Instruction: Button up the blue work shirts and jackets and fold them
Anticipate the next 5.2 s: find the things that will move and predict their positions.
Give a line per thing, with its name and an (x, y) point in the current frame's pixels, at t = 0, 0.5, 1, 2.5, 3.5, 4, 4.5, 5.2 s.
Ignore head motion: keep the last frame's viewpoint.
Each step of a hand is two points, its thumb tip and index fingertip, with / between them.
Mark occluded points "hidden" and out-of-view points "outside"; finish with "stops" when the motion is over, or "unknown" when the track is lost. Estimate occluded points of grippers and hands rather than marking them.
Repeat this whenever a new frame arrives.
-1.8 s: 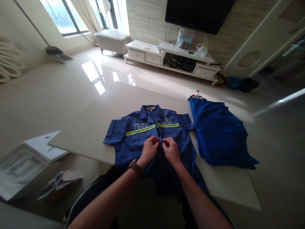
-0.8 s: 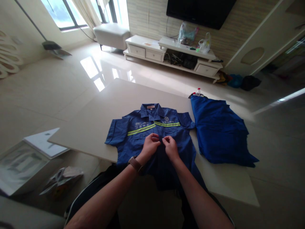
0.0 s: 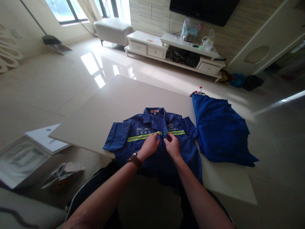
navy work shirt with yellow reflective stripes: (159, 146) (158, 147) (159, 148) (159, 147) (149, 144) (148, 145) (148, 144) (145, 145)
left hand: (160, 141)/(162, 138) (158, 140)/(160, 138) (158, 137)/(161, 137) (162, 140)/(161, 136) (147, 142)/(150, 130) unknown
right hand: (165, 138)/(164, 135) (165, 139)/(163, 137) (164, 139)/(162, 137) (164, 135)/(165, 138) (179, 138)/(181, 136) (183, 137)/(184, 137) unknown

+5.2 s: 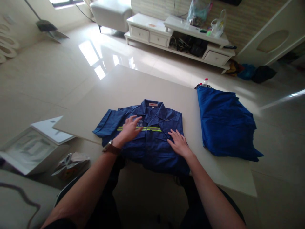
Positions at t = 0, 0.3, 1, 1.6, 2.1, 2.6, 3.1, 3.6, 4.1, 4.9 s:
left hand: (141, 126)/(140, 118) (101, 128)/(90, 125) (125, 130)/(124, 121) (124, 137)/(125, 134) (102, 126)/(98, 126) unknown

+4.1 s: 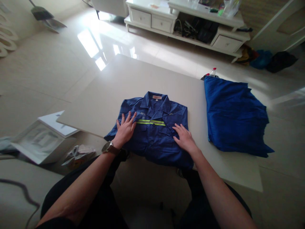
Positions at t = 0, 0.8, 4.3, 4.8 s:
navy work shirt with yellow reflective stripes: (153, 130) (153, 130) (161, 141) (185, 156)
left hand: (137, 124)/(137, 114) (134, 121)/(133, 114) (118, 145)/(116, 145) (109, 102)/(99, 103)
right hand: (175, 136)/(172, 128) (179, 130)/(180, 127) (201, 161)/(202, 162) (277, 175)/(281, 175)

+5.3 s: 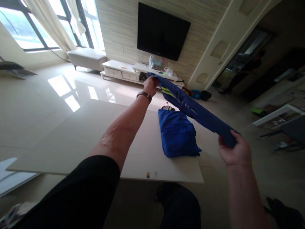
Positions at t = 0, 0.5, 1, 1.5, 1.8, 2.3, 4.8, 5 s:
navy work shirt with yellow reflective stripes: (191, 108) (181, 131) (181, 132) (179, 132) (175, 135) (156, 141) (89, 124) (118, 152)
stack of folded bright blue work clothes: (178, 133) (178, 133) (178, 133) (175, 134) (172, 138) (150, 144) (80, 119) (80, 119)
left hand: (152, 74)/(155, 75) (157, 138)/(156, 139) (169, 146)/(168, 147) (168, 149)/(164, 148) (161, 153)/(158, 150) (137, 161)/(134, 157) (108, 152)/(90, 136) (119, 178)/(123, 164)
right hand: (229, 132)/(230, 131) (170, 146)/(172, 147) (188, 150)/(190, 150) (185, 147)/(192, 144) (180, 152)/(188, 149) (160, 158)/(171, 156) (112, 109)/(102, 108) (166, 130)/(158, 132)

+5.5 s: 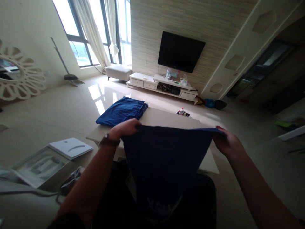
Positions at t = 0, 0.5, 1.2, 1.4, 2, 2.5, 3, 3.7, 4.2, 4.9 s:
navy work shirt with yellow reflective stripes: (167, 162) (181, 86) (163, 127) (162, 128) (162, 126) stops
left hand: (138, 130)/(142, 129) (146, 63)/(150, 64) (152, 147)/(155, 143) (154, 147)/(156, 144) (162, 140)/(161, 143) (163, 139)/(160, 141) (160, 138)/(158, 140) stops
right hand: (216, 129)/(217, 125) (227, 96)/(223, 101) (167, 147)/(167, 143) (158, 148)/(159, 145) (161, 141)/(160, 142) (163, 138)/(163, 140) (161, 135)/(161, 138) stops

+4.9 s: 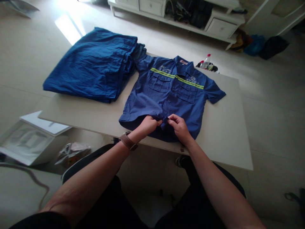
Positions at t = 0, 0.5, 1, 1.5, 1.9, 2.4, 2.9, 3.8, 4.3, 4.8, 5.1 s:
navy work shirt with yellow reflective stripes: (168, 95) (169, 96) (170, 96) (170, 97) (170, 100) (169, 101) (168, 110) stops
left hand: (166, 122)/(159, 123) (168, 124)/(161, 124) (170, 123)/(166, 123) (169, 124)/(165, 127) (161, 134)/(154, 137) (164, 123)/(162, 122) (167, 127)/(164, 125) (164, 123)/(166, 120) (165, 125)/(168, 124) stops
right hand: (167, 120)/(168, 122) (167, 121)/(171, 125) (170, 119)/(171, 123) (171, 117)/(174, 122) (190, 111)/(191, 115) (177, 115)/(180, 119) (173, 125)/(175, 129) (168, 125)/(172, 123) (167, 125)/(170, 125) (169, 126)/(171, 126) (170, 126)/(171, 125)

